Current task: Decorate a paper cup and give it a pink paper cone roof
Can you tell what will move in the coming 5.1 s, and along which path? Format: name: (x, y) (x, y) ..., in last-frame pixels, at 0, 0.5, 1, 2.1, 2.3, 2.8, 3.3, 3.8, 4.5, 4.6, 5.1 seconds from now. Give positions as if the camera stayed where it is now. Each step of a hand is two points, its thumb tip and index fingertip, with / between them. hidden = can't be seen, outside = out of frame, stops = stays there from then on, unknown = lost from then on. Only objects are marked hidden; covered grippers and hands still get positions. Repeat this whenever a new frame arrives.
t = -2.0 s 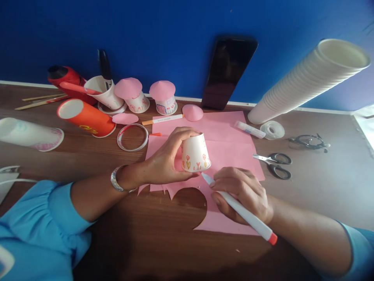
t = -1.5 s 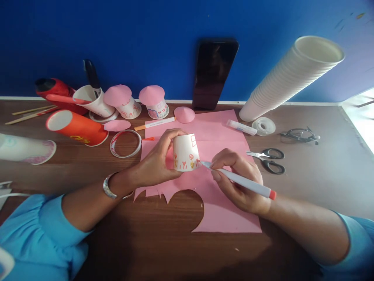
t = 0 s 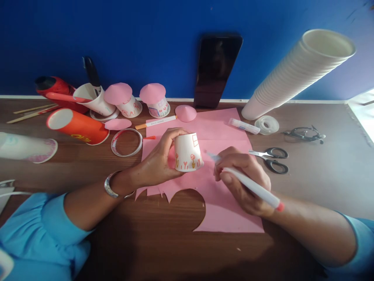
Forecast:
white paper cup with flower drawings: (188, 152) (188, 149) (188, 151) (188, 151) (188, 151) (188, 152) (188, 151) (188, 155) (192, 152) (191, 153) (183, 145)
white marker with red tip: (245, 181) (256, 168) (250, 172) (248, 170) (247, 170) (244, 170) (250, 160) (218, 159) (224, 155) (223, 156) (220, 156)
left hand: (195, 168)/(190, 134) (195, 168)/(188, 131) (192, 166)/(187, 132) (194, 169)/(188, 132) (193, 167)/(188, 132) (194, 167)/(187, 132) (193, 168)/(187, 133) (195, 170)/(191, 137) (192, 187)/(190, 126) (192, 182)/(190, 126) (183, 151)/(181, 125)
right hand: (220, 172)/(218, 171) (236, 160)/(215, 151) (224, 166)/(221, 171) (223, 164)/(219, 170) (224, 164)/(220, 170) (220, 164)/(217, 169) (230, 155)/(222, 150) (199, 177)/(199, 145) (203, 169)/(205, 149) (202, 169)/(204, 151) (202, 169)/(201, 147)

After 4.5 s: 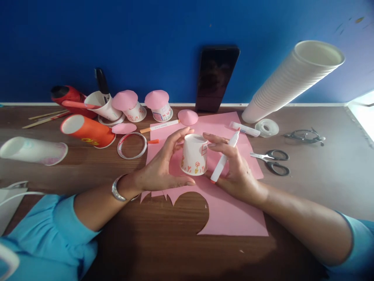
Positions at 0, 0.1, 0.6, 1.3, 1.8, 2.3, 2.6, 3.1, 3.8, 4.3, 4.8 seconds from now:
white paper cup with flower drawings: (194, 155) (193, 155) (186, 148) (175, 133) (180, 138) (180, 138) (180, 138) (171, 125) (152, 140) stops
white marker with red tip: (225, 157) (224, 158) (221, 158) (217, 166) (224, 160) (215, 143) (214, 136) (218, 141) (206, 150) (208, 148) (208, 170)
red marker cap: (154, 141) (154, 141) (154, 141) (154, 141) (154, 141) (154, 141) (154, 141) (154, 141) (151, 149) (196, 183) (192, 168)
left hand: (195, 187)/(192, 129) (195, 183)/(192, 130) (186, 153)/(184, 128) (179, 146)/(169, 117) (180, 153)/(170, 117) (172, 142)/(160, 130) (178, 148)/(165, 123) (162, 147)/(156, 119) (150, 149)/(148, 149) (191, 186)/(191, 184) (192, 172)/(186, 167)
right hand: (205, 170)/(207, 151) (204, 171)/(206, 153) (204, 170)/(202, 149) (213, 167)/(200, 161) (226, 165)/(203, 151) (217, 155)/(198, 143) (212, 142)/(205, 125) (215, 143)/(214, 150) (206, 154)/(198, 153) (210, 153)/(205, 145) (198, 179)/(199, 168)

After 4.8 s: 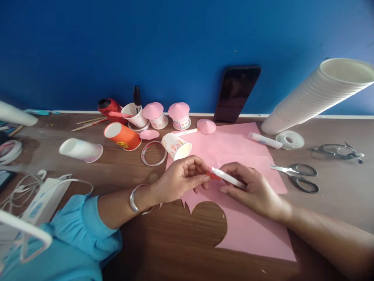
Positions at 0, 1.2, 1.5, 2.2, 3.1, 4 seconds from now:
white paper cup with flower drawings: (176, 146) (184, 137) (193, 142) stops
white marker with red tip: (228, 178) (221, 181) (222, 179) (220, 183) (222, 179) (219, 182)
red marker cap: (213, 175) (210, 181) (210, 182) (209, 183) (203, 172) (203, 179)
left hand: (213, 178)/(207, 173) (181, 150)/(181, 124) (190, 157)/(195, 138) (212, 187)/(211, 183) (206, 176)/(201, 174) (192, 153)/(177, 122)
right hand: (219, 185)/(219, 175) (221, 181)/(218, 182) (223, 179)/(220, 180) (218, 186)/(217, 185) (228, 182)/(219, 177) (220, 174)/(216, 165)

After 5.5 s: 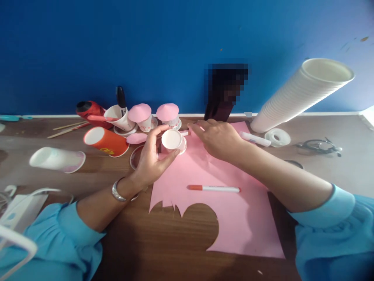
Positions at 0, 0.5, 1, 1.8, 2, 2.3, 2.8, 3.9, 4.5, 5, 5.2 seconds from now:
white paper cup with flower drawings: (174, 142) (175, 142) (175, 142) (175, 142) (175, 142) (175, 142) (175, 142) (175, 142) (176, 144) (183, 169) (180, 168)
pink paper cone: (193, 130) (195, 131) (195, 130) (211, 157) (208, 160) (205, 171) (199, 160) stops
white glue tube with blue label: (257, 140) (257, 140) (257, 140) (257, 140) (257, 140) (257, 140) (251, 135) (235, 154) (239, 154) (244, 164) (226, 149)
small translucent glue cap: (244, 135) (244, 135) (244, 135) (244, 135) (244, 135) (244, 135) (240, 128) (219, 159) (222, 158) (216, 169) (203, 160)
right hand: (208, 136)/(192, 127) (206, 132)/(200, 131) (206, 134)/(195, 130) (211, 157)/(204, 152) (211, 160)/(202, 152) (209, 161)/(207, 155) (254, 141)/(248, 134) (231, 156)/(228, 153) (236, 153)/(231, 152) (231, 168)/(230, 162) (219, 152)/(215, 156)

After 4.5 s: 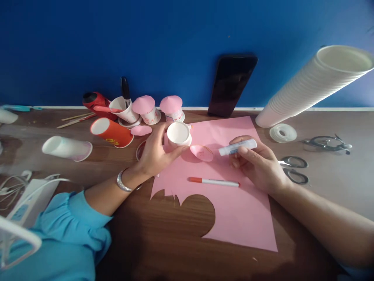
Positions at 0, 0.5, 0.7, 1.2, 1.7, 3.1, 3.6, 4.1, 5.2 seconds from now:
white paper cup with flower drawings: (178, 136) (184, 160) (182, 160) (183, 158) (182, 158) (164, 166) (165, 166) (166, 168) (172, 157)
white glue tube with blue label: (240, 147) (245, 156) (227, 141) (222, 142) (218, 143) (192, 162) (192, 161) (191, 164) (224, 140)
small translucent glue cap: (223, 151) (216, 160) (203, 151) (203, 152) (204, 153) (174, 164) (175, 164) (176, 166) (140, 188)
left hand: (187, 146)/(177, 126) (189, 168)/(190, 147) (187, 165)/(185, 146) (187, 164)/(185, 149) (189, 164)/(186, 148) (195, 168)/(188, 161) (193, 165)/(189, 160) (194, 166)/(190, 162) (176, 167)/(180, 136)
right hand: (237, 146)/(232, 146) (231, 160)/(231, 153) (220, 143)/(216, 147) (226, 129)/(223, 151) (216, 143)/(216, 133) (204, 162)/(202, 161) (203, 162)/(200, 158) (202, 158)/(204, 171) (228, 135)/(225, 140)

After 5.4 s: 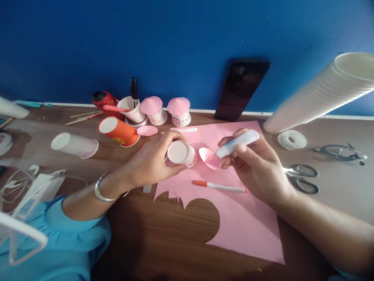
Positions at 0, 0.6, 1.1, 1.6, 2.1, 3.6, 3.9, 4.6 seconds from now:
white paper cup with flower drawings: (181, 154) (185, 156) (183, 154) (192, 162) (191, 161) (190, 183) (191, 183) (194, 182)
white glue tube with blue label: (238, 143) (235, 155) (237, 152) (231, 162) (232, 156) (211, 188) (212, 185) (220, 177)
left hand: (189, 164)/(186, 143) (194, 167)/(189, 141) (193, 161)/(189, 136) (192, 171)/(198, 154) (192, 170)/(198, 153) (194, 192)/(201, 172) (196, 192)/(201, 171) (193, 191)/(199, 170)
right hand: (237, 143)/(232, 142) (219, 163)/(223, 153) (222, 161)/(228, 150) (215, 170)/(222, 158) (214, 165)/(223, 153) (200, 194)/(200, 185) (201, 190)/(202, 181) (211, 179)/(210, 175)

